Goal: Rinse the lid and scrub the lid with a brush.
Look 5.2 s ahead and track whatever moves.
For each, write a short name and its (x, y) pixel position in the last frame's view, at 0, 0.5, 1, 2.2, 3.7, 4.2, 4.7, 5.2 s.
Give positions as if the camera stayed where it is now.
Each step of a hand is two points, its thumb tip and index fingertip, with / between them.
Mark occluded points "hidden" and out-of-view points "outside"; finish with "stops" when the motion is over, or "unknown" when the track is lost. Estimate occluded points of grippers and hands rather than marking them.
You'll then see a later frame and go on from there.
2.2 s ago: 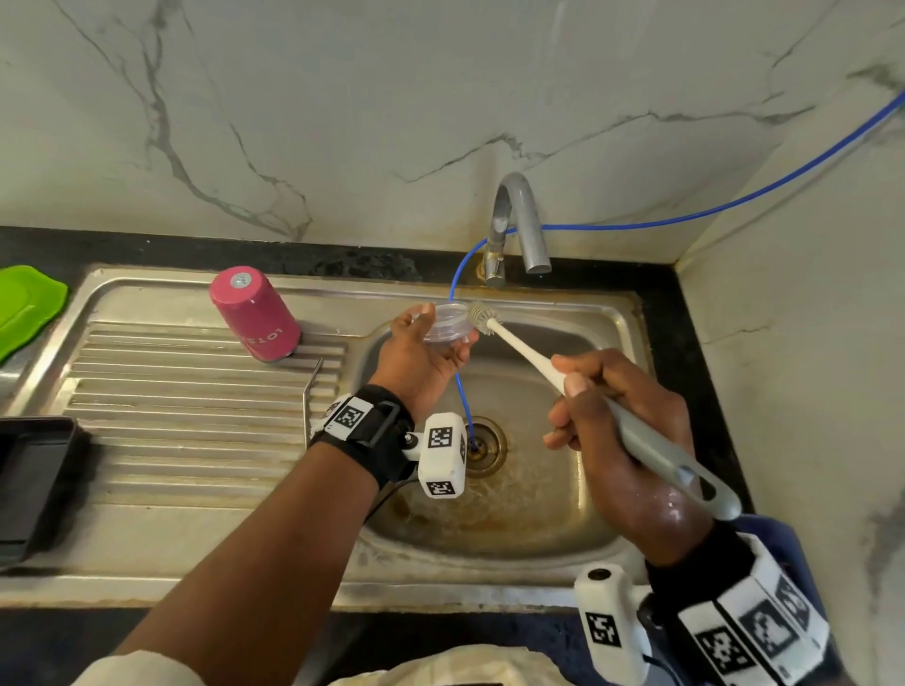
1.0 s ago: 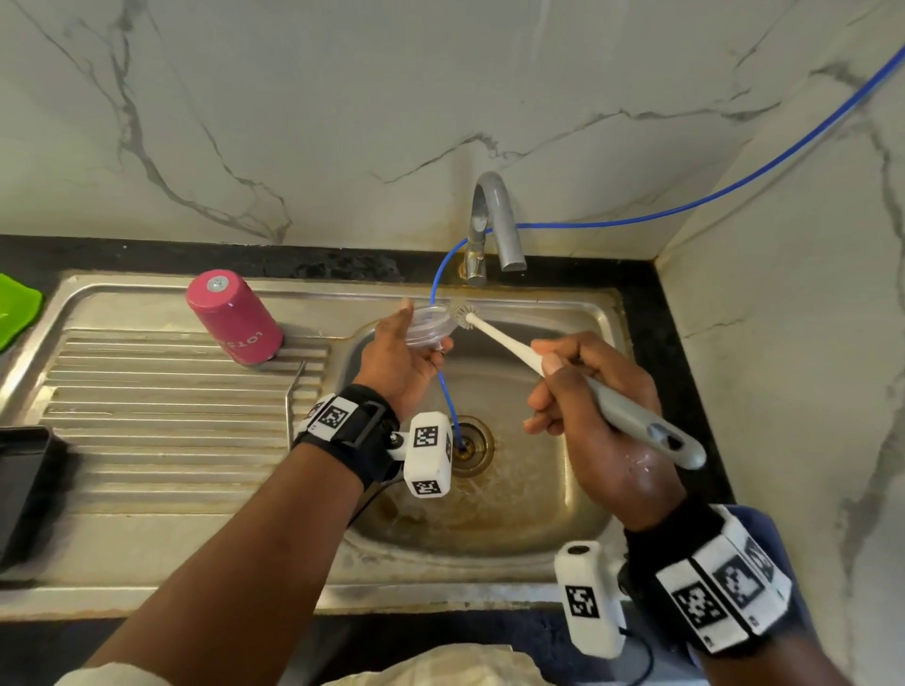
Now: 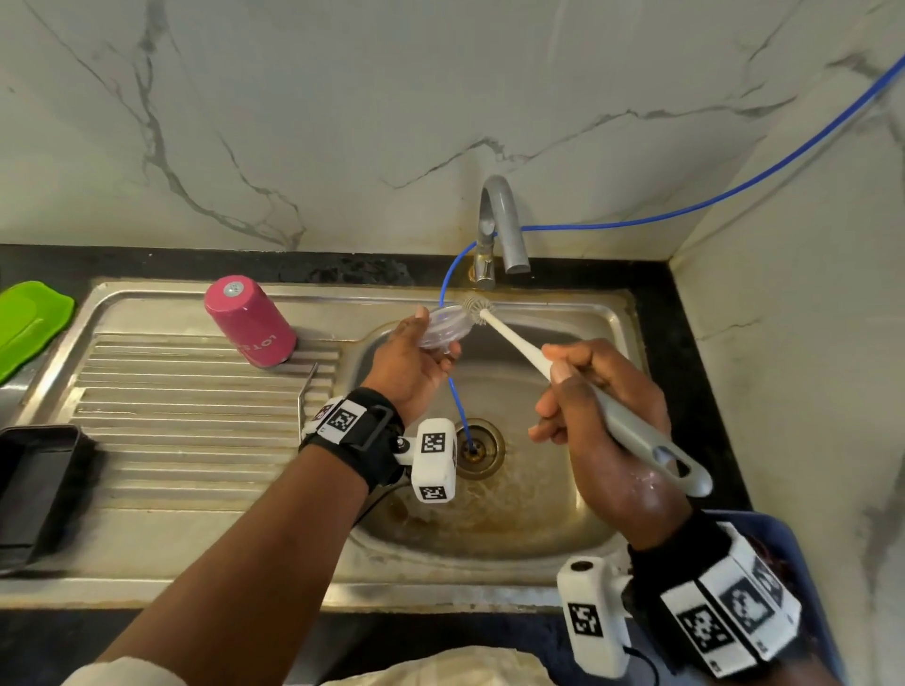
clear round plastic lid: (447, 327) (450, 331) (451, 330) (442, 337) (449, 351) (453, 349) (425, 347) (432, 342)
grey and white long-handled brush: (587, 393) (575, 397) (573, 408) (575, 405) (557, 407) (552, 394) (560, 420) (558, 407)
left hand: (423, 311)/(438, 322) (435, 323)/(436, 318) (430, 323)/(441, 325) (416, 327)/(427, 330) (424, 316)/(440, 325) (450, 310)/(444, 321) (408, 311)/(447, 337) (410, 312)/(449, 325)
right hand: (563, 365)/(545, 356) (550, 372)/(539, 366) (551, 380)/(538, 365) (555, 377)/(537, 372) (544, 384)/(526, 372) (542, 372)/(525, 358) (549, 400)/(527, 384) (551, 385)/(530, 371)

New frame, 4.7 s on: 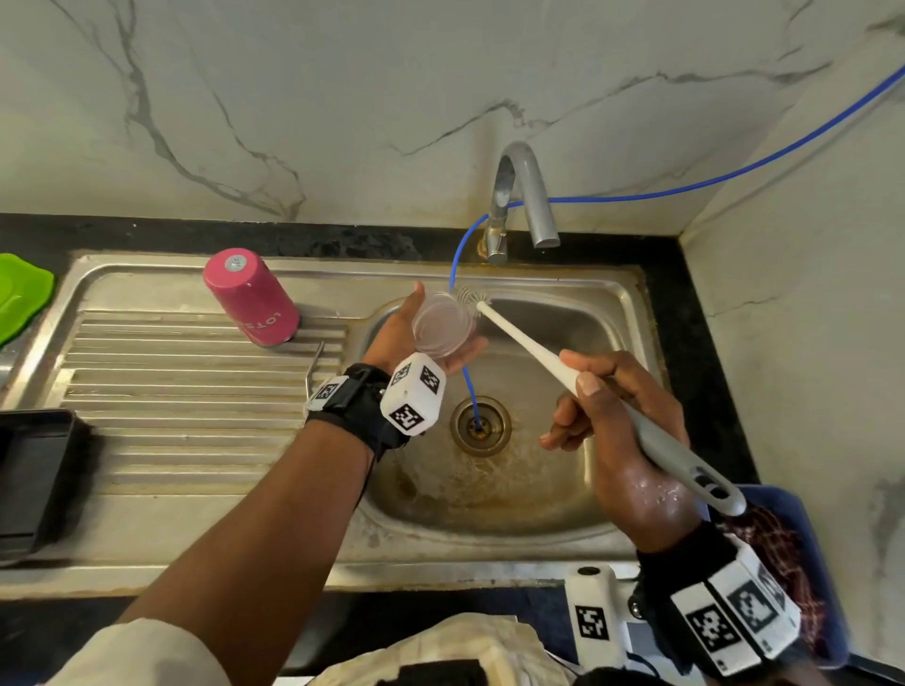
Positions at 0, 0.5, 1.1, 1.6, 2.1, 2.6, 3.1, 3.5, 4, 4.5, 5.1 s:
clear round plastic lid: (443, 324) (449, 319) (462, 321) (463, 317) (450, 319) (441, 315) (427, 302) (434, 300) (440, 305) (450, 314) (453, 310)
grey and white long-handled brush: (601, 400) (596, 386) (616, 367) (623, 351) (581, 342) (557, 363) (600, 395) (631, 402) (627, 385) (604, 390) (630, 375)
left hand: (424, 287)/(466, 314) (428, 288)/(467, 301) (453, 277)/(468, 285) (461, 290)/(473, 293) (438, 283)/(452, 292) (423, 270)/(433, 277) (390, 283)/(433, 293) (393, 293)/(449, 296) (406, 265)/(404, 287) (455, 291)/(422, 290) (428, 268)/(443, 287)
right hand: (590, 379)/(565, 363) (590, 364)/(566, 350) (600, 345)/(576, 338) (591, 318)/(571, 329) (542, 308)/(534, 330) (530, 338)/(519, 334) (588, 369)/(562, 359) (625, 369)/(590, 363) (620, 350)/(584, 348) (592, 353)/(567, 364) (623, 342)/(592, 340)

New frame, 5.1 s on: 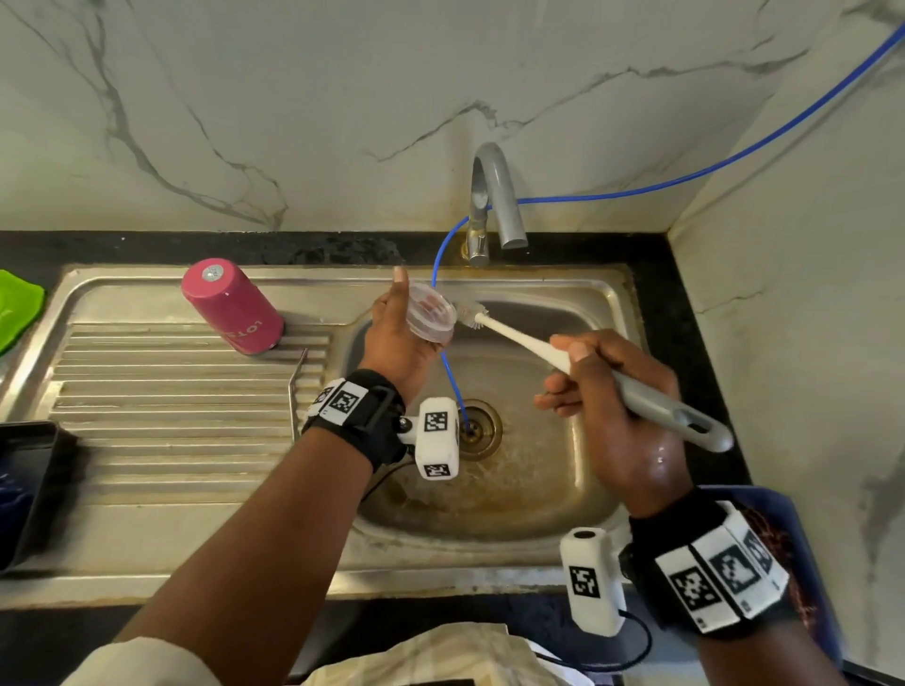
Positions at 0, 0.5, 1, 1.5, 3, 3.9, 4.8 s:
clear round plastic lid: (430, 314) (445, 331) (443, 339) (419, 331) (427, 325) (411, 323) (424, 311)
grey and white long-handled brush: (594, 376) (614, 365) (610, 321) (578, 362) (586, 365) (638, 390) (565, 370)
left hand: (402, 273)/(421, 291) (429, 290)/(459, 304) (432, 297)/(461, 317) (402, 290)/(438, 308) (442, 312)/(434, 280) (384, 273)/(420, 307) (381, 282)/(441, 309)
right hand: (586, 343)/(557, 341) (614, 328)/(573, 334) (575, 287)/(553, 308) (544, 339)/(535, 359) (552, 340)/(546, 362) (629, 364)/(598, 360) (558, 349)/(530, 331)

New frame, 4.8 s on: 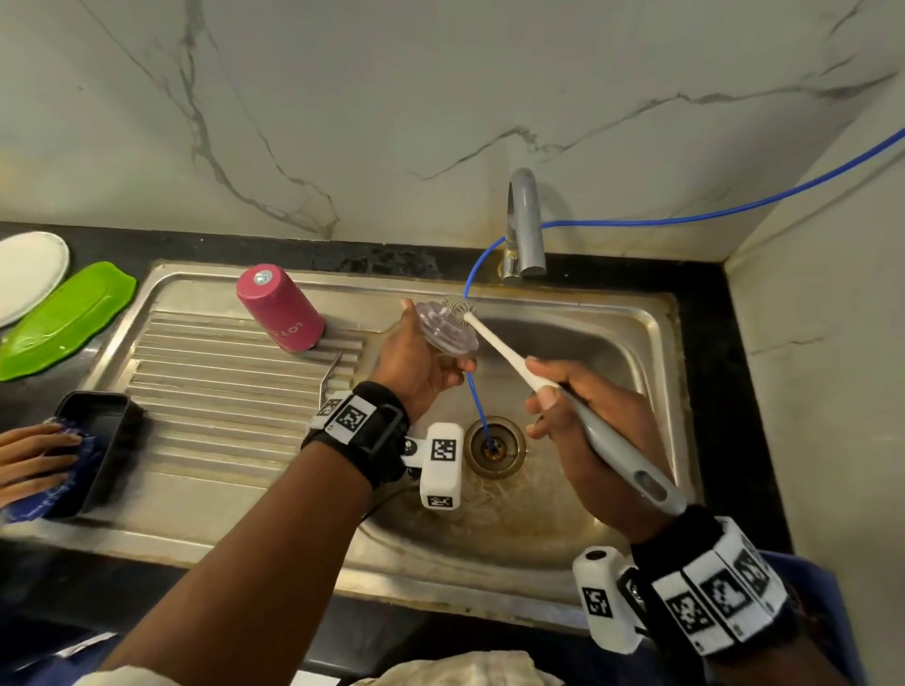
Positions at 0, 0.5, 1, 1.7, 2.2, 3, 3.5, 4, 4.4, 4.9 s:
clear round plastic lid: (447, 328) (431, 320) (441, 320) (417, 326) (413, 340) (432, 339) (456, 348) (451, 342) stops
grey and white long-handled brush: (563, 405) (589, 417) (550, 387) (587, 402) (571, 423) (539, 419) (546, 412) (551, 395) (562, 420) (555, 423)
left hand: (406, 298)/(465, 327) (399, 286)/(445, 317) (405, 279)/(445, 307) (393, 305)/(419, 311) (395, 314)/(417, 325) (408, 319)/(437, 325) (437, 322)/(461, 336) (423, 304)/(451, 326) (417, 305)/(435, 320) (430, 308)/(439, 317)
right hand: (556, 383)/(533, 361) (583, 396)/(554, 369) (547, 374)/(521, 349) (571, 378)/(544, 366) (550, 395)/(526, 388) (524, 394)/(501, 380) (533, 393)/(513, 372) (540, 374)/(516, 363) (539, 400)/(517, 384) (528, 403)/(509, 390)

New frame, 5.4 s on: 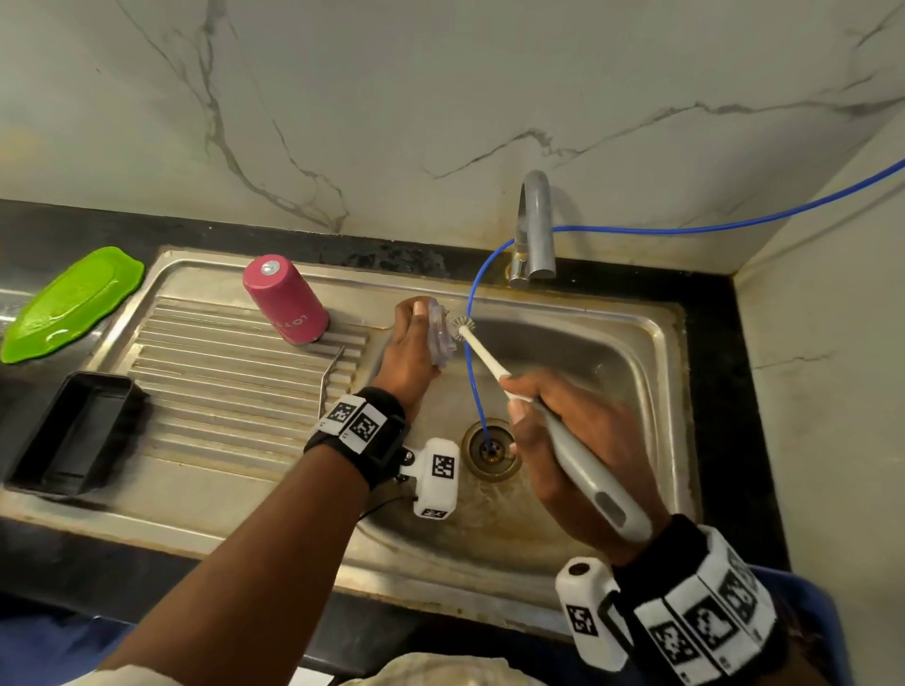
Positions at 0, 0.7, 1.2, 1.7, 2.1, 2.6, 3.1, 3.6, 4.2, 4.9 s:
clear round plastic lid: (440, 334) (456, 341) (442, 336) (453, 339) (458, 344) (451, 331) (440, 328) (429, 325) (431, 325) (438, 326)
grey and white long-handled brush: (549, 424) (542, 392) (555, 392) (577, 382) (576, 397) (567, 380) (555, 382) (550, 399) (572, 402) (586, 413)
left hand: (422, 305)/(438, 304) (439, 319)/(450, 314) (427, 317)/(436, 308) (436, 320)/(447, 312) (445, 321)/(465, 319) (439, 308)/(457, 306) (417, 307)/(430, 303) (396, 305)/(409, 311) (409, 301)/(407, 305) (415, 304)/(420, 308)
right hand: (524, 398)/(505, 392) (517, 369)/(510, 376) (528, 370)/(519, 381) (557, 349)/(537, 356) (550, 368)/(536, 369) (537, 356)/(527, 364) (527, 360)/(516, 369) (531, 375)/(513, 372) (549, 372)/(531, 372) (570, 384)/(544, 375)

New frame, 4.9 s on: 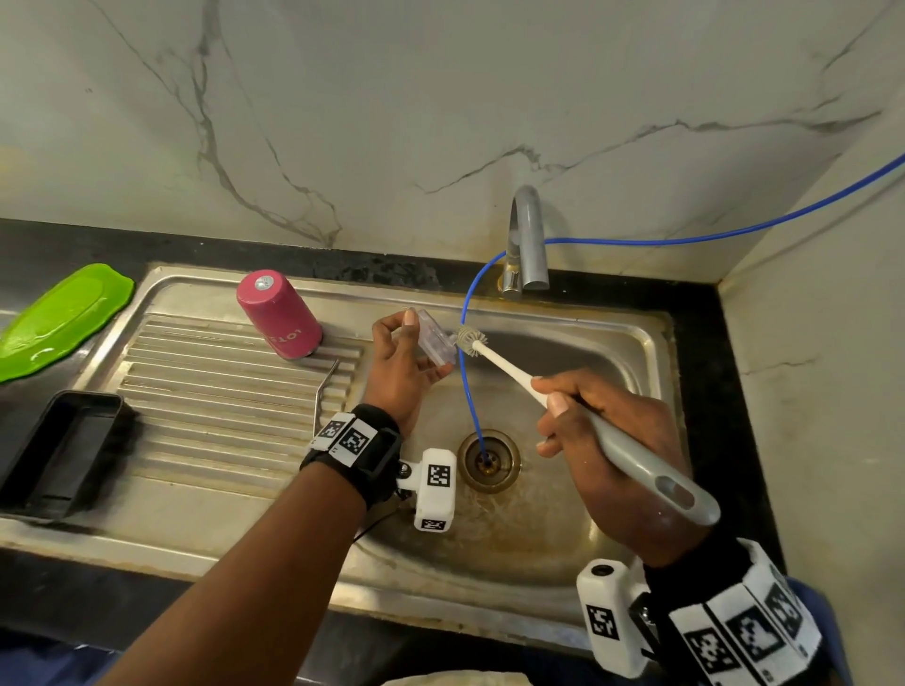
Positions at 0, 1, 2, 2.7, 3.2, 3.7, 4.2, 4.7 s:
clear round plastic lid: (433, 338) (428, 328) (434, 347) (435, 344) (465, 356) (466, 364) (441, 360) (435, 348)
grey and white long-handled brush: (583, 421) (600, 415) (559, 389) (552, 415) (576, 399) (558, 397) (538, 411) (527, 414)
left hand: (410, 317)/(415, 321) (413, 308)/(403, 309) (451, 354)/(415, 331) (437, 329)/(417, 324) (448, 326)/(458, 325) (455, 340)/(457, 342) (426, 316)/(441, 339) (409, 312)/(422, 330)
right hand: (567, 393)/(541, 384) (576, 381)/(549, 376) (528, 359)/(520, 380) (527, 392)/(516, 401) (554, 376)/(542, 378) (537, 377)/(527, 383) (510, 394)/(499, 393) (499, 399)/(489, 395)

